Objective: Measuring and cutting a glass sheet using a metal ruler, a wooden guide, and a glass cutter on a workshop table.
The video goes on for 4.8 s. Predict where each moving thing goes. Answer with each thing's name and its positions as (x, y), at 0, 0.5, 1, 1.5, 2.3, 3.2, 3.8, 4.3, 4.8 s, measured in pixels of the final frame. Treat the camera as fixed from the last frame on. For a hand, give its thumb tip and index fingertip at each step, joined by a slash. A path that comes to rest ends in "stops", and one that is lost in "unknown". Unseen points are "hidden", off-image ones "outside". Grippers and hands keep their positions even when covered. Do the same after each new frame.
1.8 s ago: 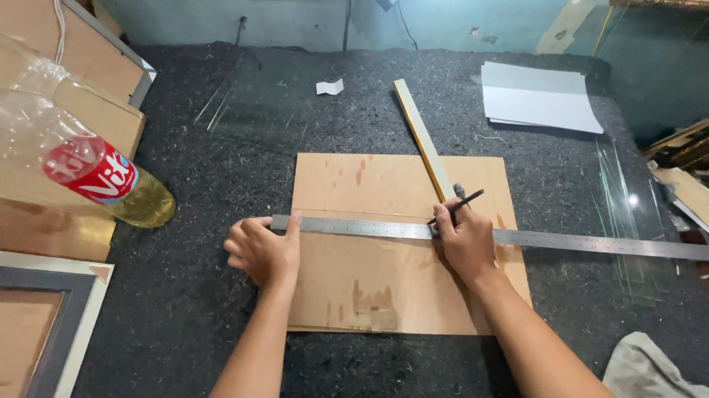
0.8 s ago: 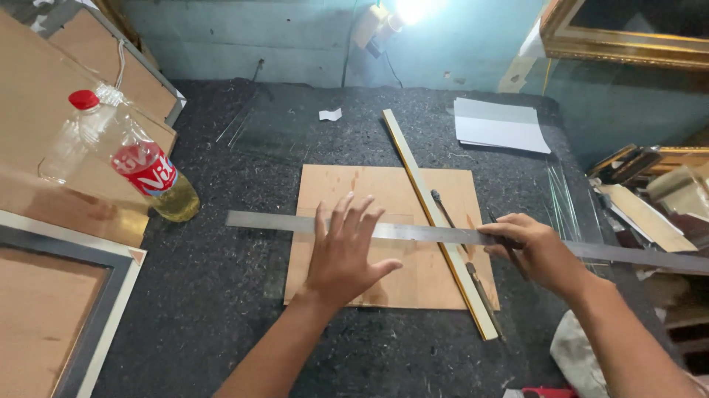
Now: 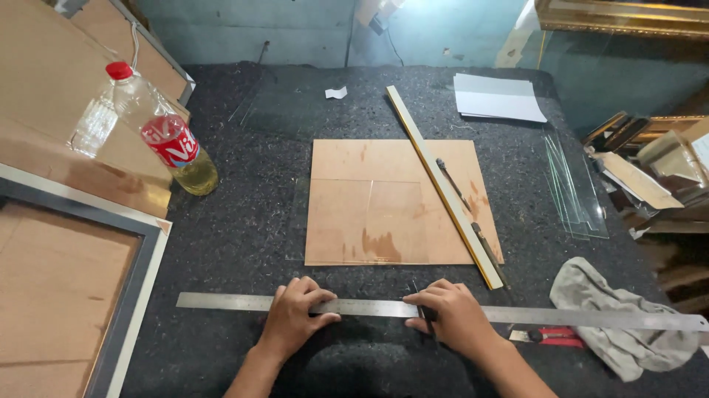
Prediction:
clear glass sheet: (358, 221) (358, 222) (333, 203) (317, 190) (311, 189) (298, 181) stops
wooden guide strip with gold edge: (440, 180) (440, 180) (440, 180) (440, 180) (405, 181) (370, 197) (355, 195) stops
black pen: (423, 310) (440, 249) (407, 208) (399, 188) (410, 229) (373, 224) (358, 220) stops
left hand: (337, 318)/(334, 299) (297, 229)/(280, 225) (280, 204)/(265, 208) (268, 193)/(249, 195) (353, 226)/(348, 201) (368, 206)/(363, 174) (354, 203)/(351, 165) stops
right hand: (407, 324)/(405, 302) (432, 237)/(424, 233) (402, 208)/(395, 206) (393, 200)/(385, 197) (403, 237)/(413, 222) (358, 254)/(370, 230) (342, 254)/(354, 230) stops

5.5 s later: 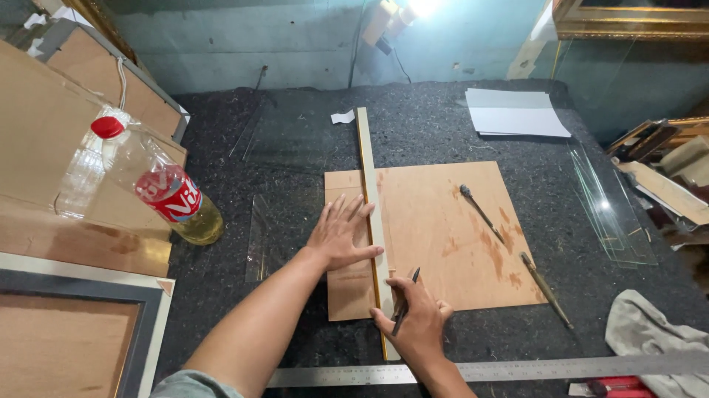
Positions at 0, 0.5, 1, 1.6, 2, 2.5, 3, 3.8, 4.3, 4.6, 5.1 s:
black pen: (405, 302) (406, 302) (405, 301) (403, 302) (412, 299) (423, 258) stops
thin oil brush with dark head: (481, 213) (481, 213) (481, 213) (481, 213) (481, 213) (483, 213) (457, 204) (400, 209) (413, 270) (457, 270) (472, 265)
left hand: (382, 251)/(373, 205) (381, 252)/(374, 205) (382, 251)/(373, 205) (383, 252)/(374, 204) (386, 267)/(376, 202) (390, 268)/(378, 207) (393, 265)/(381, 205) (387, 260)/(378, 204) (386, 261)/(380, 204) (384, 266)/(381, 207) (392, 267)/(381, 209)
right hand: (374, 311)/(388, 282) (374, 313)/(387, 283) (374, 312)/(386, 286) (374, 312)/(382, 294) (379, 307)/(391, 290) (498, 253)/(499, 236) (466, 218)/(469, 224) (397, 209)/(398, 204) (418, 277)/(414, 271) (469, 281)/(466, 268) (545, 281)/(557, 283)

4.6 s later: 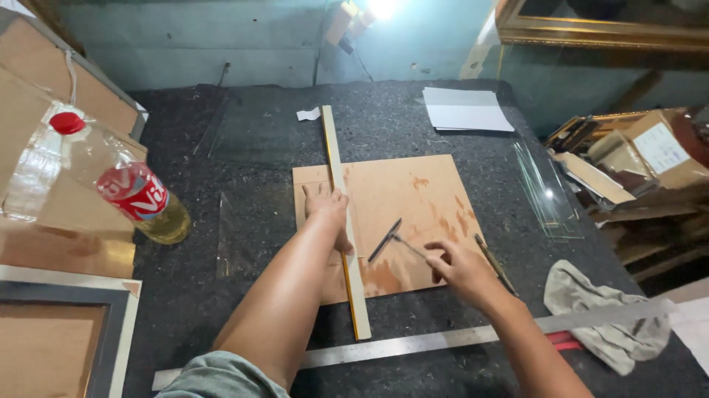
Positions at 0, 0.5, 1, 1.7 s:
brass-handled glass cutter: (495, 264) (502, 264) (403, 241) (359, 228)
right hand: (426, 260)/(423, 250) (493, 258)/(503, 260) (409, 251)/(403, 241) (364, 236)/(367, 232)

